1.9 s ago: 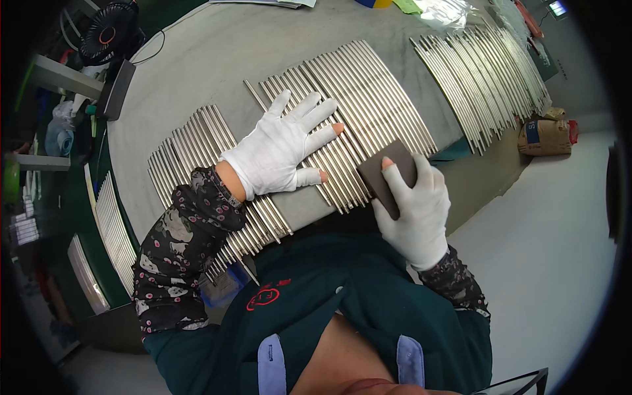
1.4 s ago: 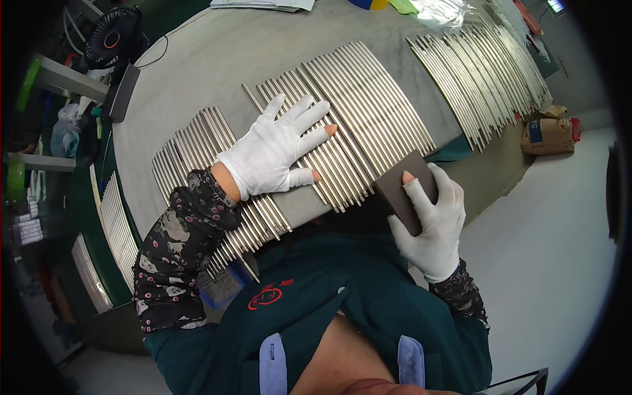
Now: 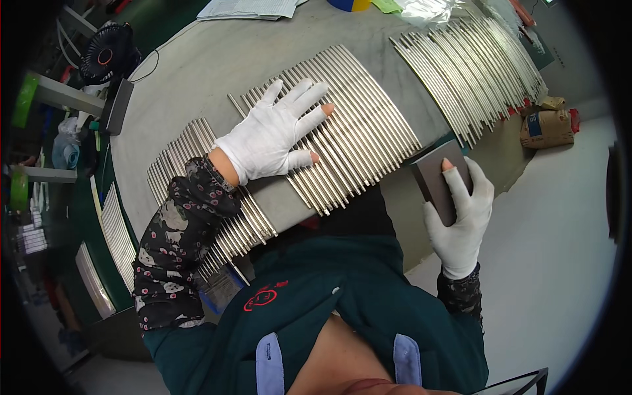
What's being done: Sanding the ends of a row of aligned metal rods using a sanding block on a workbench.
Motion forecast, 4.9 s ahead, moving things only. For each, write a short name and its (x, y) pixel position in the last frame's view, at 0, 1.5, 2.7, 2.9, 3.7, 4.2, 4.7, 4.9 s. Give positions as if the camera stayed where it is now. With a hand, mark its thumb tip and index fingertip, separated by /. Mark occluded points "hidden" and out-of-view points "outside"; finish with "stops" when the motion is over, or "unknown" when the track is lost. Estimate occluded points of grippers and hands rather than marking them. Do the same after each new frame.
dark gray sanding block: (442, 180) (399, 180) (425, 181) (412, 185) (378, 173) (391, 180) (398, 180) (390, 185)
right hand: (430, 205)/(445, 164) (389, 206)/(395, 168) (413, 206)/(424, 167) (402, 210)/(412, 171) (374, 196)/(374, 156) (386, 207)/(389, 168) (390, 205)/(399, 166) (387, 213)/(390, 171)

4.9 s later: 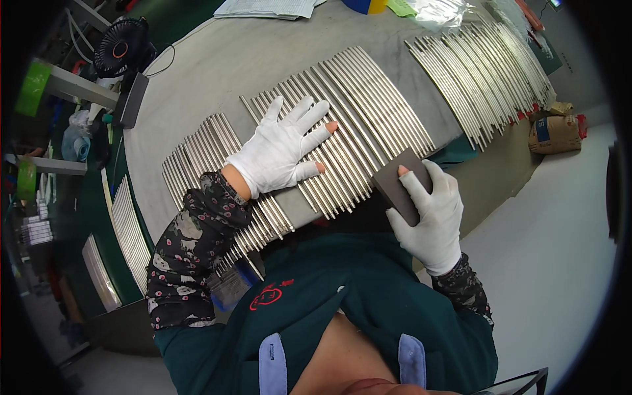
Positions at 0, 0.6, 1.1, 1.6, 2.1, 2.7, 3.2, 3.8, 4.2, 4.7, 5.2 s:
dark gray sanding block: (404, 185) (369, 150) (376, 172) (362, 153) (406, 210) (395, 208) (406, 205) (408, 181) (395, 164) (387, 150) (452, 173)
right hand: (400, 212)/(405, 171) (366, 175)/(367, 137) (370, 193)/(372, 154) (357, 178)/(358, 139) (402, 236)/(402, 199) (389, 237)/(394, 199) (399, 233)/(408, 193) (402, 208)/(410, 166) (391, 190)/(393, 152) (382, 173)/(386, 137) (439, 197)/(454, 160)

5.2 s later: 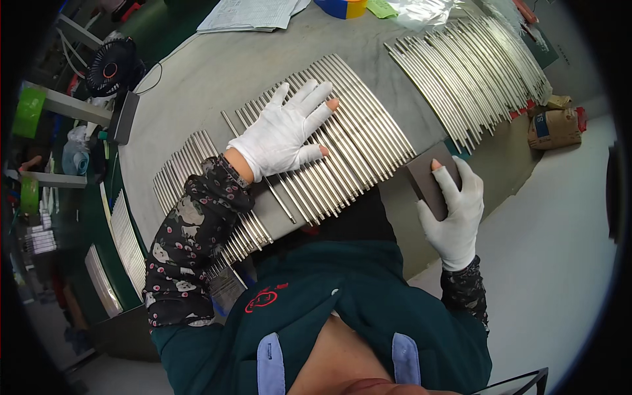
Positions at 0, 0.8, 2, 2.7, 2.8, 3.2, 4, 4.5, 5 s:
dark gray sanding block: (434, 179) (437, 173) (400, 185) (406, 196) (418, 209) (400, 200) (380, 151) (413, 206) (418, 205)
left hand: (330, 156)/(335, 100) (332, 149)/(339, 104) (329, 154)/(336, 109) (331, 151)/(334, 108) (331, 152)/(334, 108) (324, 151)/(331, 109) (329, 154)/(335, 110) (334, 146)/(340, 104) (356, 127)/(362, 90)
right hand: (423, 203)/(435, 165) (426, 196)/(439, 162) (391, 210)/(398, 173) (398, 220)/(403, 184) (411, 230)/(418, 198) (393, 226)/(397, 191) (373, 176)/(379, 140) (403, 230)/(413, 198) (407, 228)/(420, 197)

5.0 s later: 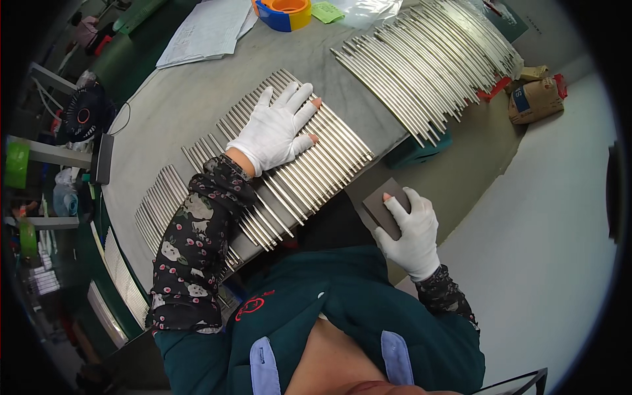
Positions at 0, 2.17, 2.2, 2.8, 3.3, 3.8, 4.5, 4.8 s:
dark gray sanding block: (387, 206) (355, 149) (351, 145) (360, 153) (406, 192) (398, 189) (377, 191) (383, 184)
left hand: (313, 138)/(315, 100) (302, 152)/(305, 112) (302, 152)/(305, 111) (308, 156)/(308, 112) (306, 153)/(307, 110) (294, 173)/(298, 127) (292, 168)/(294, 117) (284, 184)/(292, 139)
right hand: (381, 231)/(388, 198) (351, 173)/(354, 136) (346, 166)/(348, 130) (358, 175)/(356, 140) (401, 217)/(406, 181) (392, 215)/(396, 178) (374, 217)/(375, 179) (378, 210)/(378, 172)

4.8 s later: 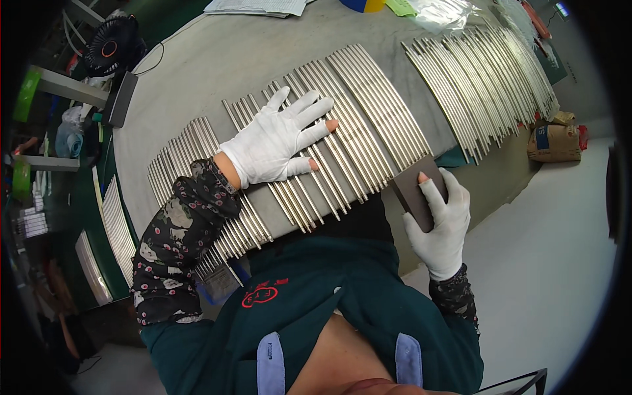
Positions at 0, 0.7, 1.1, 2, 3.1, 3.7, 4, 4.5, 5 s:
dark gray sanding block: (421, 192) (442, 194) (439, 194) (429, 196) (362, 190) (397, 232) (388, 223) (367, 223) (331, 185)
row of shiny metal rods: (331, 132) (331, 135) (338, 128) (342, 125) (337, 129) (336, 129) (336, 130) (335, 130) (331, 129)
left hand: (317, 168)/(335, 121) (265, 184)/(289, 117) (305, 173)/(325, 118) (277, 137)/(272, 75) (294, 190)/(309, 128) (290, 185)/(308, 125) (289, 188)/(305, 129) (287, 191)/(302, 131) (286, 196)/(299, 133)
right hand: (407, 217)/(421, 179) (426, 216)/(446, 179) (424, 218)/(444, 180) (415, 220)/(431, 180) (355, 214)/(355, 177) (386, 256)/(397, 223) (377, 248)/(387, 210) (359, 251)/(362, 211) (324, 214)/(322, 172)

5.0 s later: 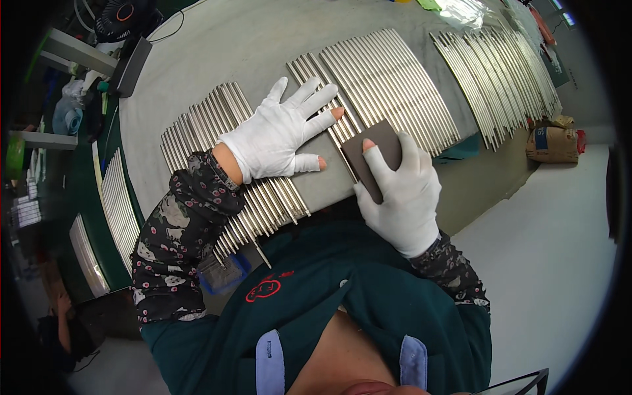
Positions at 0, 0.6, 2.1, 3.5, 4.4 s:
dark gray sanding block: (373, 158) (403, 199) (383, 174) (366, 151) (385, 170)
right hand: (363, 187)/(368, 145) (393, 230)/(398, 189) (374, 204)/(379, 160) (361, 184)/(360, 138) (378, 199)/(380, 157)

